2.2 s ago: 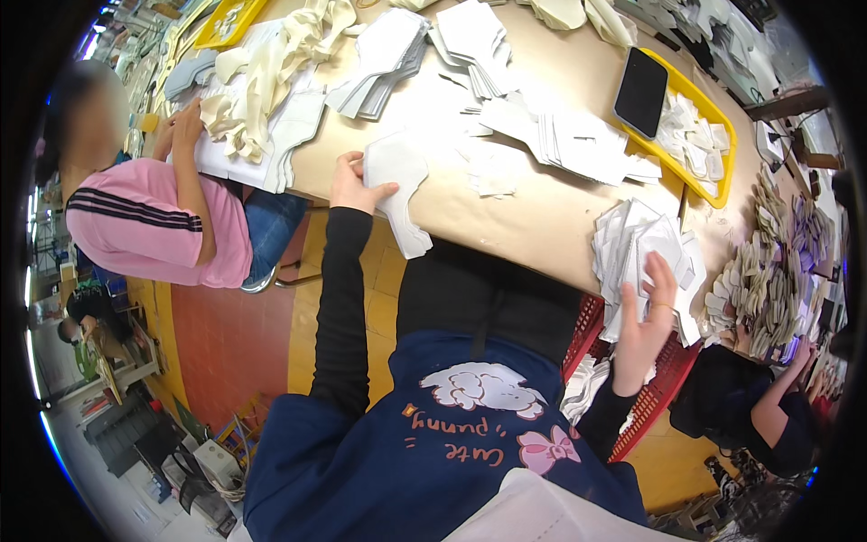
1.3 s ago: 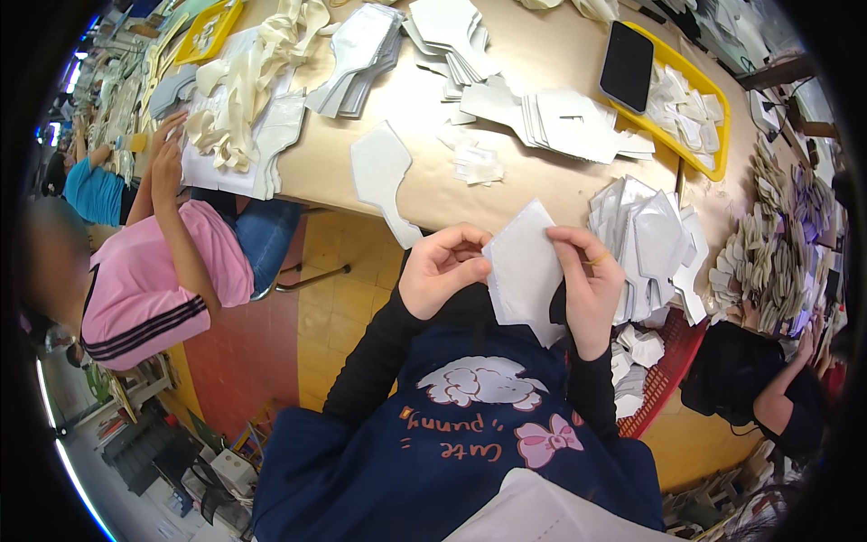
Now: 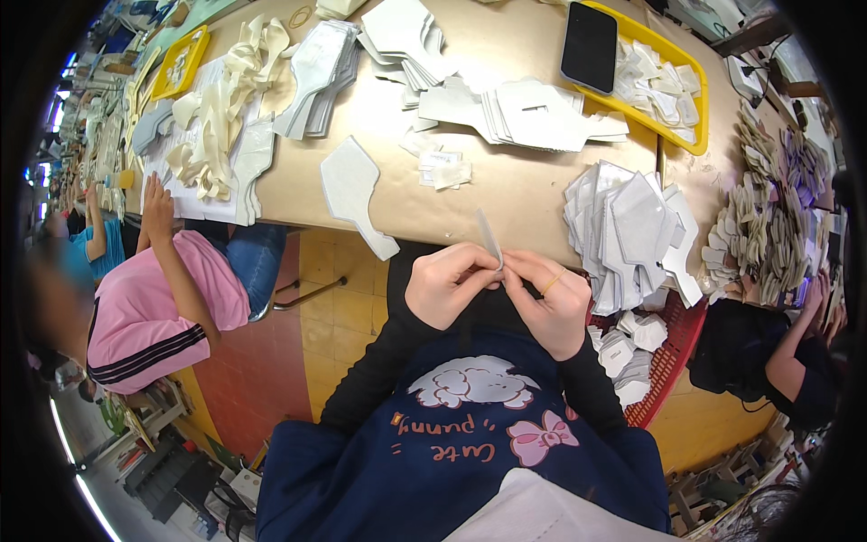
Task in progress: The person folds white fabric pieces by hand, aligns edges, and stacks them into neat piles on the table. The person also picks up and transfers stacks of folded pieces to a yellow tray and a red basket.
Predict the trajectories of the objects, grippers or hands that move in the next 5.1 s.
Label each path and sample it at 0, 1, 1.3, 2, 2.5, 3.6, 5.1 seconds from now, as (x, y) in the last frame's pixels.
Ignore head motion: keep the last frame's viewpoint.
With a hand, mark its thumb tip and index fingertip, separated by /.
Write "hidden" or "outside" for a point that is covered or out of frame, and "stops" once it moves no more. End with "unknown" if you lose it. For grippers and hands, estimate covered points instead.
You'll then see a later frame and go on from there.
pale grey fabric piece: (490, 244) (497, 245) (487, 241) (473, 226) (443, 209) (484, 221) (468, 210)
thin white lining piece: (490, 244) (500, 246) (489, 243) (478, 227) (504, 215) (740, 332) (495, 232)
left hand: (489, 272)/(492, 267) (494, 265)/(492, 257) (483, 263)/(478, 258) (473, 230)/(472, 224) (438, 222)/(450, 213) (448, 224)/(438, 218) (450, 242)/(455, 218)
right hand: (510, 270)/(510, 254) (515, 258)/(509, 246) (503, 260)/(497, 249) (495, 235)/(494, 233) (521, 223)/(519, 221) (756, 345)/(763, 299) (511, 238)/(501, 215)

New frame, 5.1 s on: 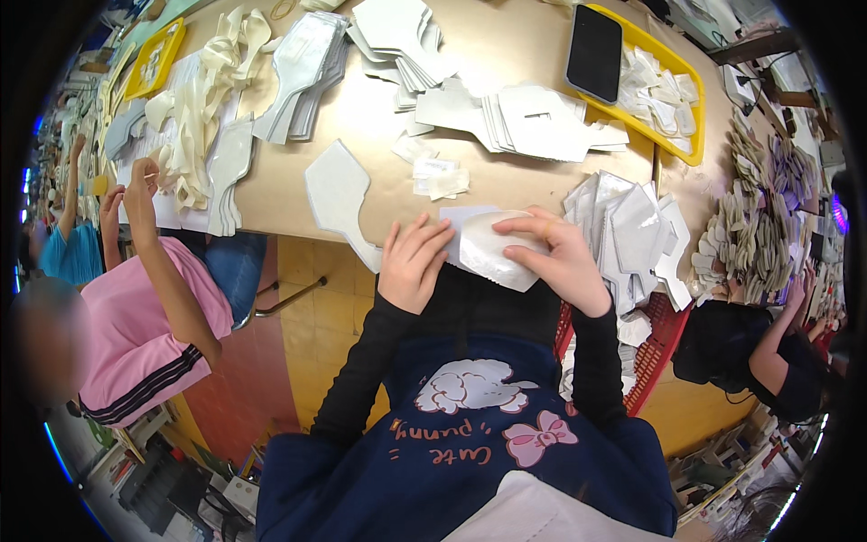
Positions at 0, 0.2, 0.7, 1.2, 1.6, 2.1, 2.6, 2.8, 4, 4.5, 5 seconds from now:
pale grey fabric piece: (463, 222) (468, 218) (473, 241) (473, 241) (471, 242) (478, 240) (479, 239) (479, 239) (450, 229) stops
thin white lining piece: (496, 249) (481, 250) (476, 244) (474, 243) (473, 244) (478, 240) (479, 239) (479, 239) (450, 229) stops
left hand: (444, 255)/(450, 232) (436, 248)/(438, 224) (437, 249)/(437, 223) (437, 246)/(437, 225) (444, 246)/(444, 221) (440, 246)/(443, 221) (440, 244)/(448, 221) (491, 251)/(498, 222) (465, 256)/(484, 229) (470, 261)/(486, 230) (488, 306)/(509, 269)
right hand: (512, 255)/(502, 232) (488, 255)/(476, 232) (486, 249)/(476, 226) (485, 247)/(474, 225) (484, 248)/(474, 228) (515, 254)/(511, 250) (525, 257)/(520, 252) (524, 257)/(522, 255) (533, 264)/(546, 230) (513, 280)/(527, 241) (540, 282)/(547, 261)

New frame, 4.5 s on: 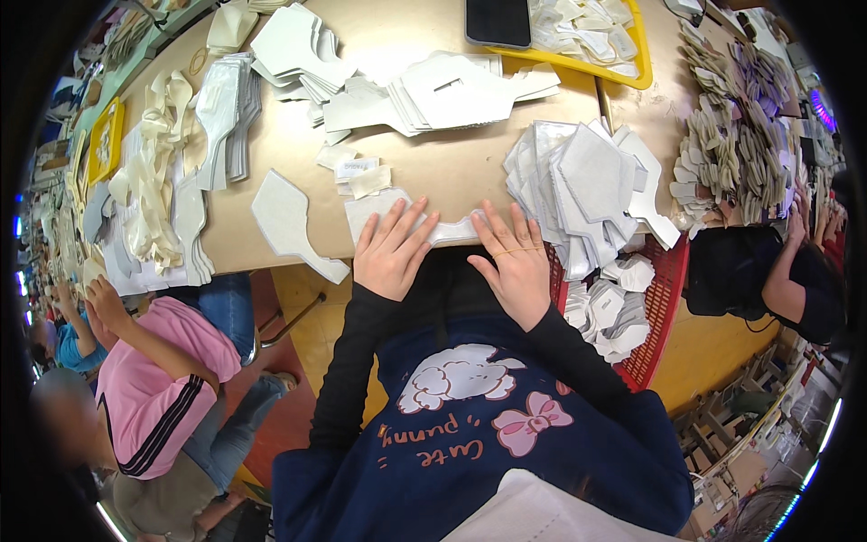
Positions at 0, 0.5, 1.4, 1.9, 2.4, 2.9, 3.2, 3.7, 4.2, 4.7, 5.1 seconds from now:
pale grey fabric piece: (401, 222) (401, 226) (395, 229) (395, 227) (443, 233) (395, 226) stops
left hand: (428, 248)/(434, 213) (461, 288)/(469, 246) (476, 252)/(460, 231) (473, 248)/(468, 247) (361, 237)/(386, 244) (478, 236)/(479, 211) (484, 230)/(487, 203) (483, 230)/(497, 215) (468, 236)/(480, 226) (487, 228)/(484, 182) (490, 227)/(488, 187)
right hand: (478, 257)/(481, 214) (504, 253)/(504, 229) (490, 256)/(478, 236) (485, 263)/(474, 235) (506, 225)/(498, 224) (500, 233)/(488, 225) (499, 231)/(489, 225) (497, 231)/(485, 228) (498, 228)/(485, 227) (499, 232)/(485, 223) (495, 236)/(484, 222)

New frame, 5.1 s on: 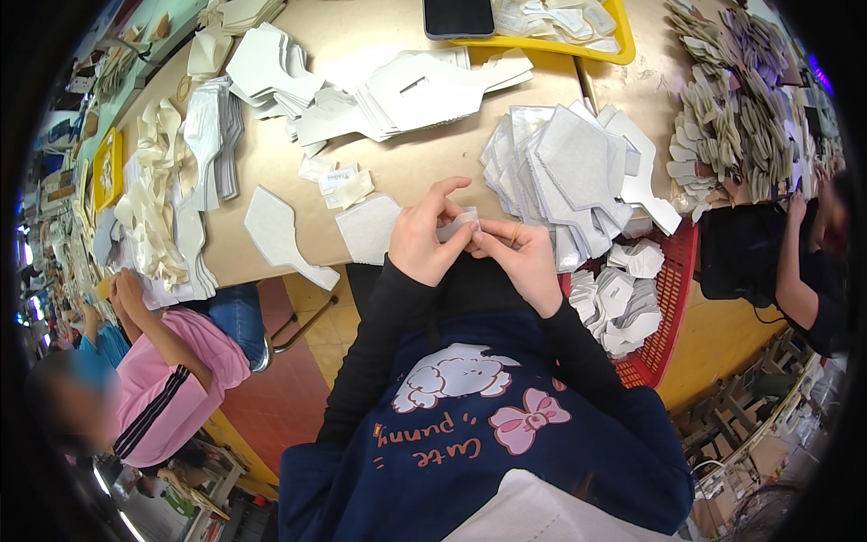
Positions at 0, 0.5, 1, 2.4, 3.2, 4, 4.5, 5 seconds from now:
pale grey fabric piece: (374, 226) (373, 227) (373, 228) (424, 248) (428, 256) (437, 276) (446, 269) (456, 256)
thin white lining piece: (374, 226) (373, 227) (373, 228) (423, 249) (427, 258) (435, 278) (445, 271) (456, 258)
left hand: (471, 224)/(466, 183) (466, 221)/(458, 183) (465, 223)/(457, 184) (430, 224)/(442, 203) (450, 262)/(443, 246) (451, 296)/(441, 273) (454, 265)/(445, 258) (450, 239)/(451, 223)
right hand: (479, 233)/(468, 219) (480, 228)/(470, 224) (477, 230)/(467, 227) (490, 214)/(473, 221) (495, 209)/(480, 217) (499, 226)/(485, 234) (508, 220)/(495, 222) (465, 258)/(468, 225)

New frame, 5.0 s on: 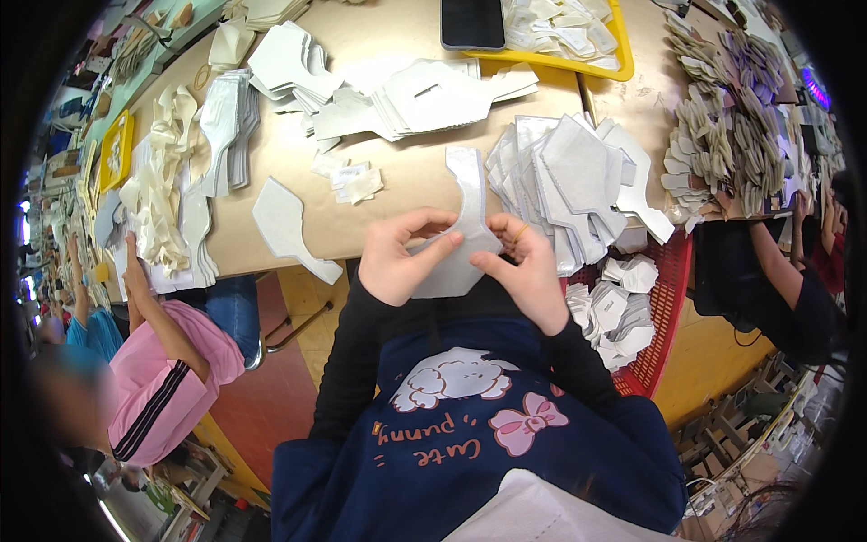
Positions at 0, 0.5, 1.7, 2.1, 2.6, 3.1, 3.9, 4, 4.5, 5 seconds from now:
white fabric piece: (282, 222) (282, 222) (282, 222) (288, 219) (308, 229) (600, 180) hidden hidden hidden hidden
pale grey fabric piece: (458, 255) (455, 251) (607, 185) (569, 166) (569, 166) hidden hidden hidden hidden hidden
thin white lining piece: (458, 255) (456, 251) (607, 185) hidden hidden hidden hidden hidden hidden hidden
stack of pale grey fabric pieces: (555, 183) (555, 183) (555, 183) (555, 183) (555, 183) (555, 183) (561, 179) (568, 181) (468, 167) (464, 140)
left hand: (454, 236)/(455, 221) (446, 229)/(443, 207) (426, 224)/(425, 196) (309, 233)/(259, 225) (287, 244)/(296, 223) (479, 208)/(463, 193) (563, 215)/(522, 163) (559, 229)/(519, 163) (440, 181)/(430, 144) (419, 179)/(444, 124)
right hand: (467, 254)/(471, 225) (476, 237)/(463, 231) (625, 228)/(643, 198) (599, 194)/(654, 157) (542, 208)/(551, 167) (610, 189)/(631, 155) (570, 206)/(631, 162) (572, 223)/(657, 149) (509, 217)/(545, 150) (491, 225)/(525, 165)

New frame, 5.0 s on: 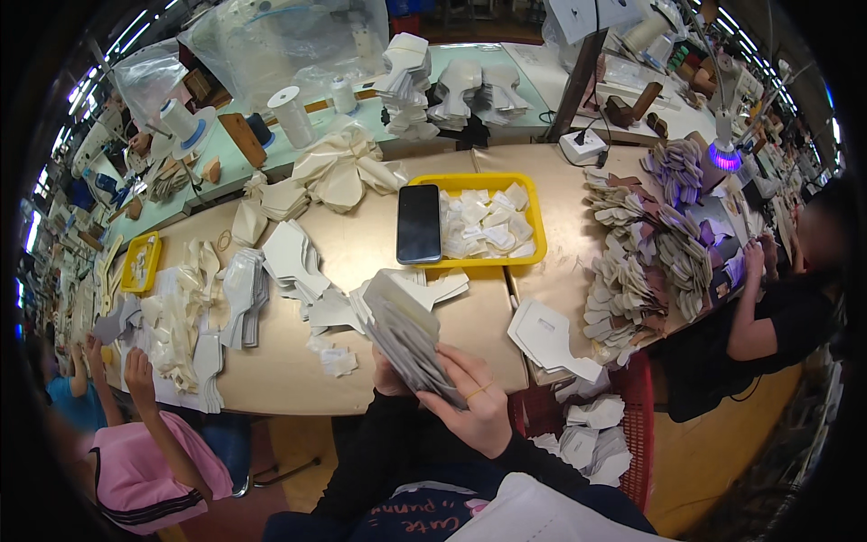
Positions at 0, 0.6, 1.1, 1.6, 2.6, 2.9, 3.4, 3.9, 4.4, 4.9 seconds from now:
stack of pale grey fabric pieces: (408, 336) (409, 363) (402, 335) (458, 331) (426, 367) (452, 364) (443, 381) (440, 372) (425, 365) (426, 388)
left hand: (380, 362)/(401, 321) (354, 361)/(386, 325) (374, 339)/(379, 315) (460, 377)/(436, 318) (421, 388)/(379, 332) (430, 394)/(415, 355) (418, 405)/(399, 360) (424, 405)/(398, 363) (432, 410)/(393, 347) (433, 405)/(410, 364)
right hand: (426, 393)/(443, 352) (464, 389)/(470, 347) (472, 379)/(514, 305) (458, 363)/(495, 300) (446, 385)/(432, 328) (479, 379)/(527, 314) (474, 397)/(493, 338) (455, 393)/(505, 338) (438, 397)/(445, 346) (451, 391)/(444, 361)

